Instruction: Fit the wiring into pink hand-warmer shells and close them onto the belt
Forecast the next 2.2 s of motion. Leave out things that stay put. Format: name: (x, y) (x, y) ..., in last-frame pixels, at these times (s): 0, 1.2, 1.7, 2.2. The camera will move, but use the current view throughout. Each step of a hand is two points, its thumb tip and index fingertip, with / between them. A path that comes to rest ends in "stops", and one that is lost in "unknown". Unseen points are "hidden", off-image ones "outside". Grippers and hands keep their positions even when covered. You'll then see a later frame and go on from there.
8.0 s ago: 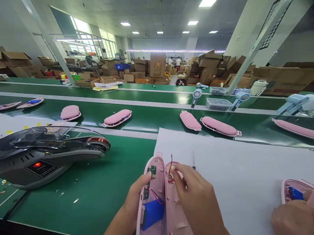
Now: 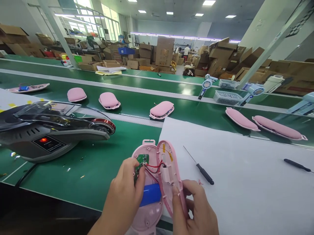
pink hand-warmer shell: (157, 185) (158, 179) (150, 182) (152, 179)
left hand: (140, 166)/(140, 168) (148, 171)/(155, 173) (139, 169)/(144, 150) (138, 162)/(147, 147)

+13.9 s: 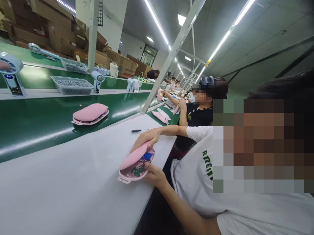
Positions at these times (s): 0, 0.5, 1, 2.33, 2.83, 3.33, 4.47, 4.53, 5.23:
right hand: (142, 160)/(132, 175) (141, 170)/(134, 186) unknown

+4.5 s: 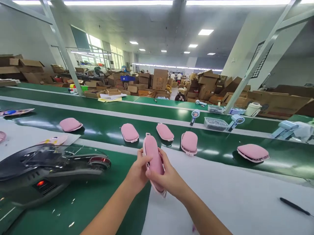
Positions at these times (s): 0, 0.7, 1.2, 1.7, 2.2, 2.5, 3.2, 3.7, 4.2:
pink hand-warmer shell: (154, 162) (157, 206) (157, 197) (159, 192) (158, 196) stops
left hand: (152, 153)/(149, 149) (152, 190)/(149, 174) (150, 177)/(159, 181) (153, 175)/(162, 179) (154, 177)/(163, 179) (157, 177)/(164, 176) (155, 177)/(166, 180) (155, 178)/(166, 182) (155, 178)/(168, 183)
right hand: (148, 172)/(154, 148) (177, 206)/(173, 191) (178, 205)/(172, 194) (173, 203)/(166, 194) (168, 185)/(164, 187) (170, 192)/(170, 195) (177, 190)/(184, 206) (181, 216)/(168, 217) (183, 224)/(169, 224)

